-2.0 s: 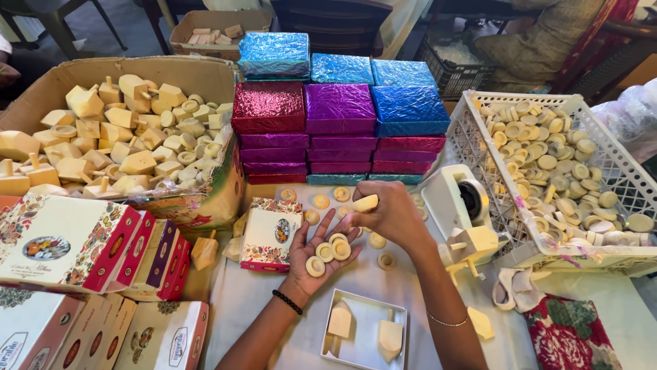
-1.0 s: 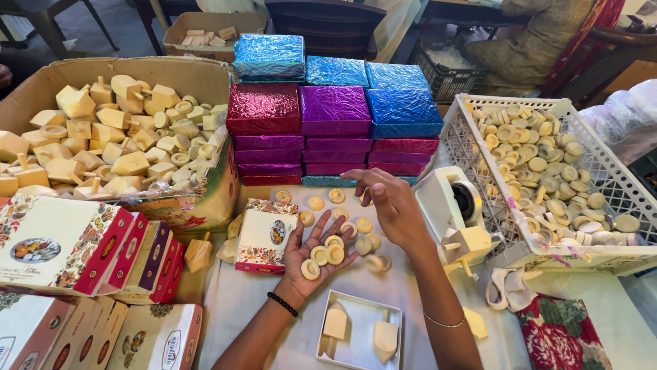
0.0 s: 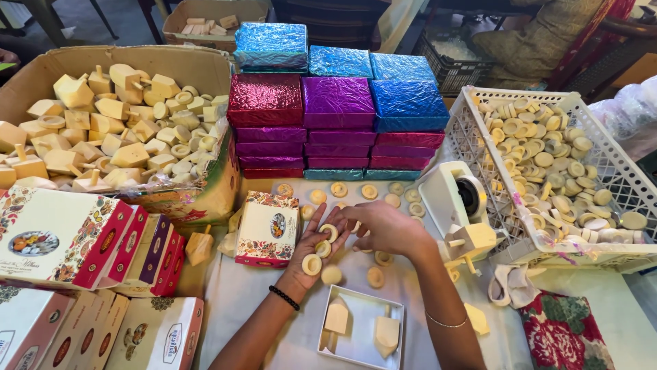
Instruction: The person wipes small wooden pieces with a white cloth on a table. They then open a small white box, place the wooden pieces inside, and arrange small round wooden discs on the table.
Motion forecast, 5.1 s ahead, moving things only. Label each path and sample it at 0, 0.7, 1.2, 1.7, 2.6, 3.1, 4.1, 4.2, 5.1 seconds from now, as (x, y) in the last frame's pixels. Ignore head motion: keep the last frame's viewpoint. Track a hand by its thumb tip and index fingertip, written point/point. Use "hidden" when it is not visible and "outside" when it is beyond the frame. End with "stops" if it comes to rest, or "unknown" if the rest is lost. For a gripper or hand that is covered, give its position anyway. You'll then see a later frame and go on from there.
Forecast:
small bunch of wooden discs: (320, 250) (317, 261) (309, 269) (326, 253) hidden hidden hidden hidden hidden
left hand: (329, 234)/(326, 204) (298, 221)/(326, 199) (287, 218)/(324, 198) (290, 220)/(320, 199) (424, 301)/(449, 296) (438, 301)/(450, 293) (384, 238)/(387, 213) (389, 227)/(389, 203) (364, 242)/(361, 241)
right hand: (358, 248)/(338, 222) (355, 240)/(342, 234) (316, 280)/(304, 253) (348, 237)/(337, 208) outside outside outside outside (509, 178)/(504, 163)

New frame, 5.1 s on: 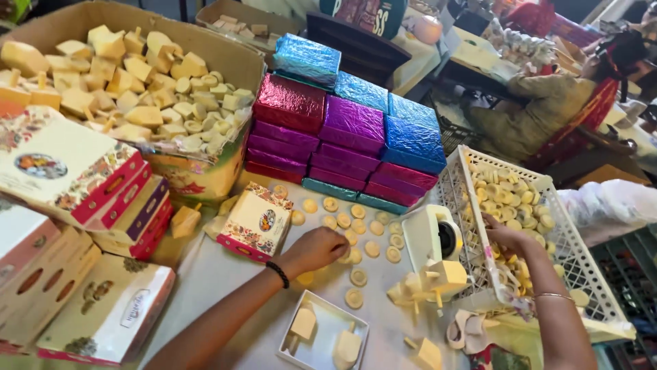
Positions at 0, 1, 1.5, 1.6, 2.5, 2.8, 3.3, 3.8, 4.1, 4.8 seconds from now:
large handful of wooden discs: hidden (503, 227) (512, 229) (418, 238) (364, 206) (368, 208) (374, 205) stops
left hand: (343, 252)/(341, 251) (315, 270)/(316, 256) (306, 256)/(310, 227) (308, 258)/(311, 228) (312, 252)/(314, 225) (323, 238)/(322, 225) (316, 225)/(319, 215) (349, 252)/(351, 247) (366, 240)/(373, 233) (316, 265)/(320, 258)
right hand: (480, 229)/(479, 215) (497, 240)/(501, 216) (472, 225)/(503, 200) (397, 245)/(414, 213) (353, 217)/(361, 188) (355, 219)/(364, 189) (361, 220)/(371, 186) (366, 217)/(374, 185) (368, 218)/(374, 184) (360, 209)/(375, 181)

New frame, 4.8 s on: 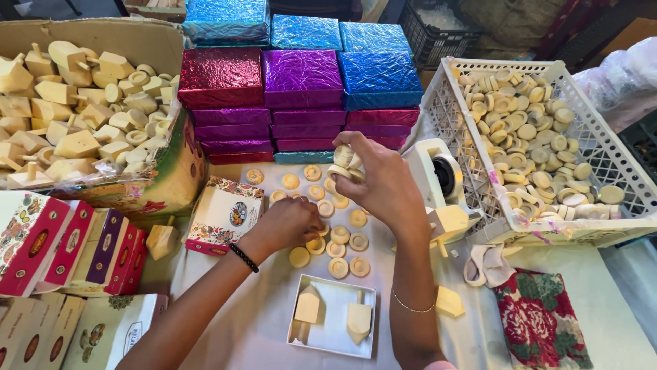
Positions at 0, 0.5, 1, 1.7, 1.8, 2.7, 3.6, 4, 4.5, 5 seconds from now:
small floral box lid: (224, 215) (224, 215) (224, 215) (224, 215) (224, 215) (224, 215) (224, 229) (206, 339) (224, 322) (224, 322)
large handful of wooden discs: (347, 164) (349, 161) (348, 166) (354, 173) (359, 176) (347, 180) hidden hidden hidden hidden
left hand: (314, 239)/(317, 231) (303, 196)/(306, 192) (304, 221)/(304, 216) (318, 199)/(317, 176) (317, 198)/(317, 176) (318, 187)/(322, 180) (266, 234)/(261, 183) (247, 289)/(232, 245) (241, 250)/(237, 231) (241, 231)/(224, 214)
right hand: (332, 177)/(340, 140) (333, 176)/(343, 136) (334, 183)/(343, 141) (338, 182)/(341, 142) (340, 181)/(343, 146) (343, 178)/(348, 146) (343, 193)/(345, 161) (346, 226)/(345, 185) (379, 300)/(368, 251) (365, 279)/(352, 231)

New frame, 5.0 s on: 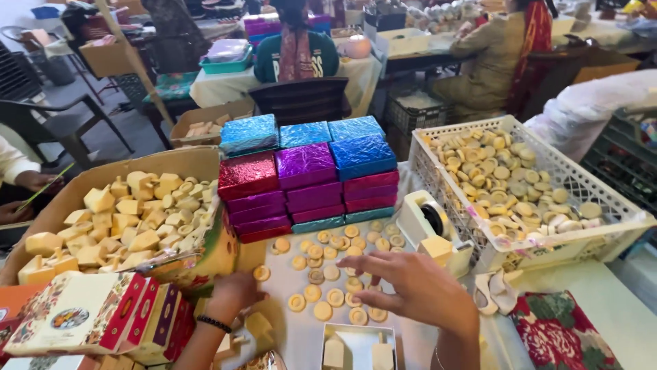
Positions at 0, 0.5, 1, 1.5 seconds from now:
left hand: (265, 299)/(249, 285) (269, 263)/(266, 241) (268, 267)/(269, 245) (287, 268)/(270, 240)
right hand: (352, 297)/(340, 263) (274, 248)/(271, 241) (284, 233)/(277, 228) (305, 262)/(307, 244)

